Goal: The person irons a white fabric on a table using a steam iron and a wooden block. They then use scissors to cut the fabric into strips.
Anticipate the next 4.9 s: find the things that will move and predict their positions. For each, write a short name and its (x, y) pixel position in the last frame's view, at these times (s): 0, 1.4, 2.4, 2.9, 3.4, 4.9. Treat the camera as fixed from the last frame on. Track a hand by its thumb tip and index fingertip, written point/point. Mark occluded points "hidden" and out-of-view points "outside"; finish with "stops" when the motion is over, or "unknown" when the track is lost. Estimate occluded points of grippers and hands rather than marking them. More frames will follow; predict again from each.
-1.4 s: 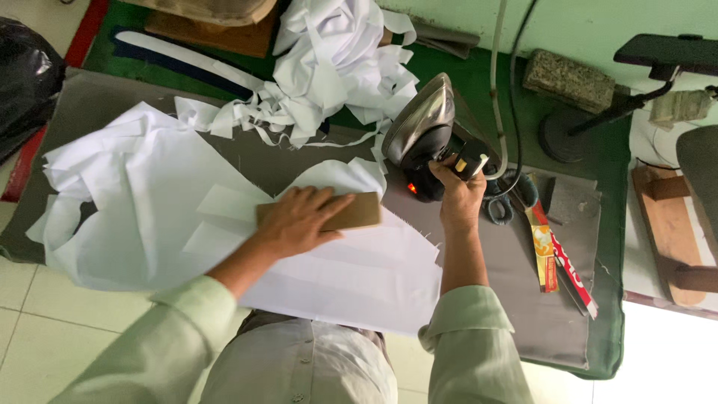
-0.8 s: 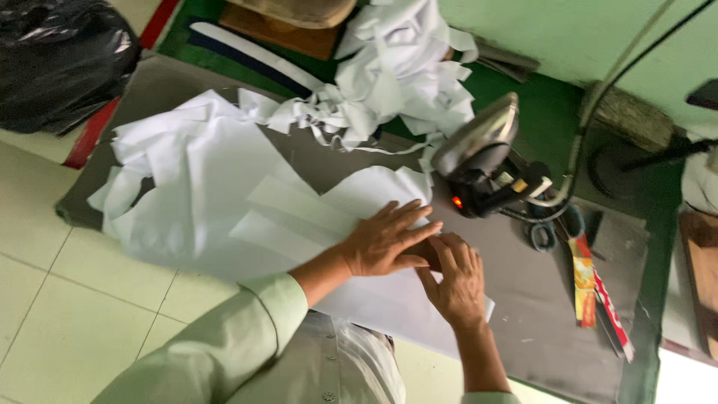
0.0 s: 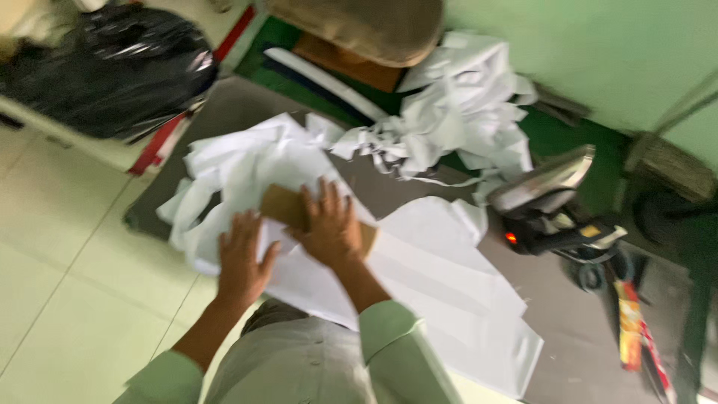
wooden block: (317, 221) (583, 344) stops
large white fabric with fused strips: (353, 252) (356, 249) (519, 98) (329, 179) (311, 196) (333, 183)
left hand: (281, 250)/(263, 220) (313, 190)/(313, 190) (136, 5)/outside (172, 195)/(181, 180) (165, 214)/(171, 206) (211, 230)/(200, 216)
right hand: (290, 238)/(305, 190) (501, 302)/(509, 304) (707, 200)/outside (418, 308)/(419, 305) (406, 320)/(404, 319) (509, 274)/(526, 273)

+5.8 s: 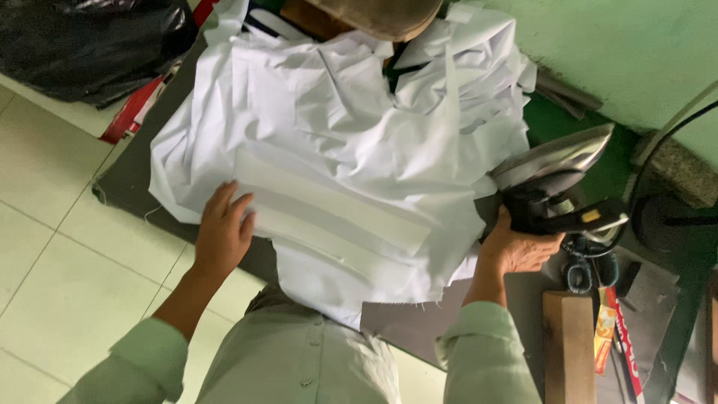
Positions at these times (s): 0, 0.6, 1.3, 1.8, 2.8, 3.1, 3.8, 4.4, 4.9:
large white fabric with fused strips: (325, 168) (322, 172) (321, 181) (318, 176) (323, 180) (320, 183) (324, 176) (330, 182) (331, 186)
left hand: (251, 215)/(248, 198) (303, 240)/(310, 232) (322, 259)/(327, 248) (302, 289)/(302, 294) (241, 228)/(224, 220) (177, 253)/(174, 257) (395, 282)/(392, 272) (375, 276)/(378, 264) (256, 184)/(243, 146)
right hand: (502, 217)/(561, 235) (391, 284)/(401, 270) (337, 271)/(343, 269) unknown

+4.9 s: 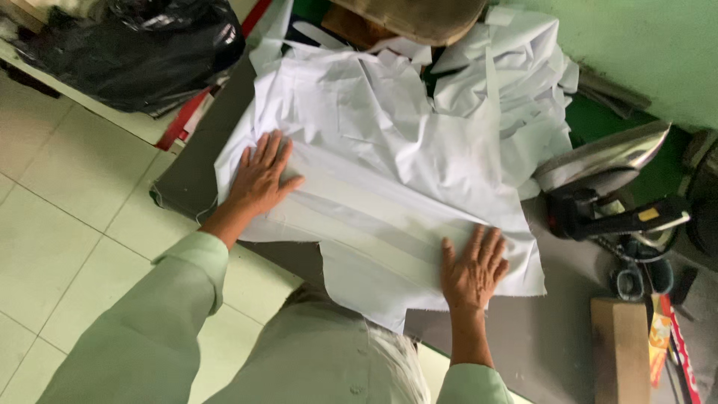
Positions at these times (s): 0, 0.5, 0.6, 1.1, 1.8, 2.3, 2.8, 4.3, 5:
steam iron with black handle: (606, 185) (606, 185) (606, 185) (606, 185) (606, 185) (606, 185) (606, 185) (610, 166) (611, 174)
wooden block: (620, 355) (620, 355) (620, 355) (620, 355) outside outside stops
large white fabric with fused strips: (376, 185) (372, 183) (376, 183) (381, 173) (409, 188) stops
large scissors with dark blue handles: (645, 288) (645, 288) (645, 288) (645, 288) (645, 288) (646, 275) (639, 293) (641, 307) (636, 357)
left hand: (304, 184)/(291, 148) (325, 166)/(315, 136) (347, 217)/(349, 180) (303, 201)/(280, 169) (467, 328)/(470, 284) (481, 370)/(499, 330) (544, 307)/(553, 290) (659, 224)/(632, 203) (639, 238)/(625, 217)
right hand: (446, 246)/(482, 232) (438, 252)/(478, 238) (410, 261)/(448, 242) (467, 298)/(516, 294) outside (645, 292)/(665, 266) (623, 316)/(646, 301) (649, 348)/(645, 358) (657, 390)/outside

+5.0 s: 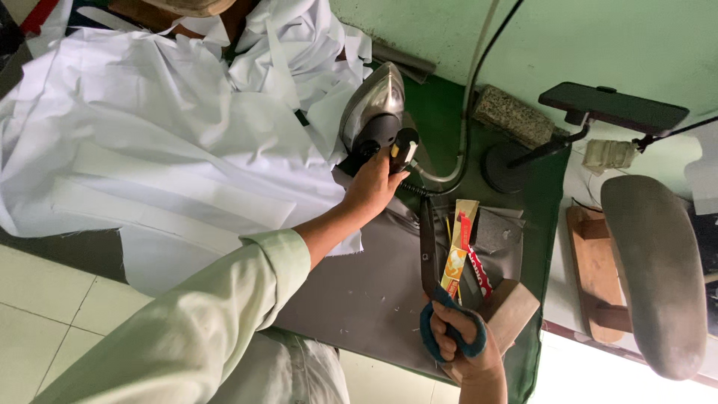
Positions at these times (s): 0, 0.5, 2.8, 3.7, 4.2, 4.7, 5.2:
large white fabric with fused strips: (168, 151) (168, 151) (193, 177) (186, 179) (181, 181) (165, 175) (150, 169)
large scissors with dark blue handles: (435, 286) (450, 282) (369, 304) (325, 288) (291, 275) (272, 265) hidden
left hand: (409, 178)/(397, 161) (411, 166)/(398, 146) (257, 276)/(263, 281) (256, 285)/(263, 285) (255, 285)/(261, 289) (185, 275)/(180, 273) (159, 282)/(144, 266)
right hand: (436, 308)/(442, 331) (440, 304)/(433, 298) (405, 352)/(389, 318) unknown

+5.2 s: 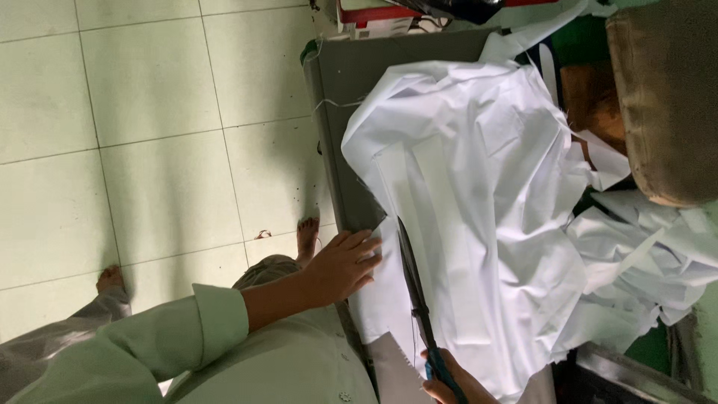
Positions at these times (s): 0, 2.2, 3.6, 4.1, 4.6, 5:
large scissors with dark blue handles: hidden (418, 252) hidden hidden outside outside
small white fabric offcut: hidden hidden (382, 273) (367, 39) (359, 61) (359, 61)
left hand: (373, 284)/(379, 262) (377, 229)/(376, 204) (388, 311)/(400, 303) (356, 32)/(356, 33) outside (398, 241)/(419, 226)

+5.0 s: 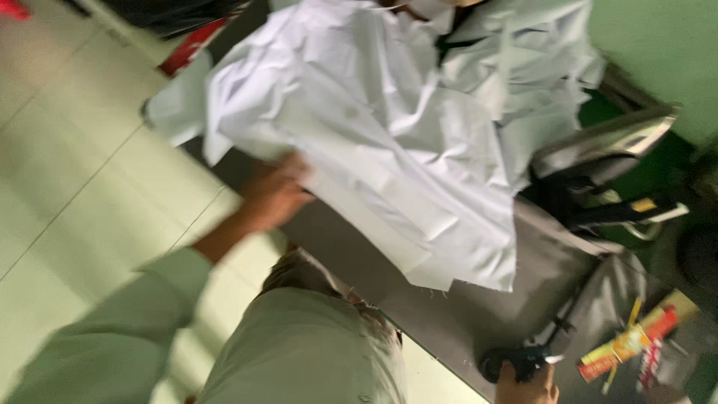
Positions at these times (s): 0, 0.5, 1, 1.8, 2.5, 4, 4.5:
large white fabric with fused strips: (370, 140) (378, 142) (396, 177) (399, 175) (400, 175) (398, 172) (390, 171)
large scissors with dark blue handles: (550, 334) (506, 308) (506, 308) (506, 308) (506, 308) (543, 346) hidden
left hand: (314, 201)/(314, 177) (230, 151)/(248, 138) (257, 204)/(266, 180) (272, 118)/(276, 127) (287, 65)/(292, 43) (269, 200)/(271, 193) (267, 190)/(265, 187)
right hand: (507, 370)/(537, 368) (437, 273)/(442, 285) (496, 332)/(501, 341) (391, 248)/(432, 242) (386, 248)/(426, 247) (519, 363)/(555, 366) unknown

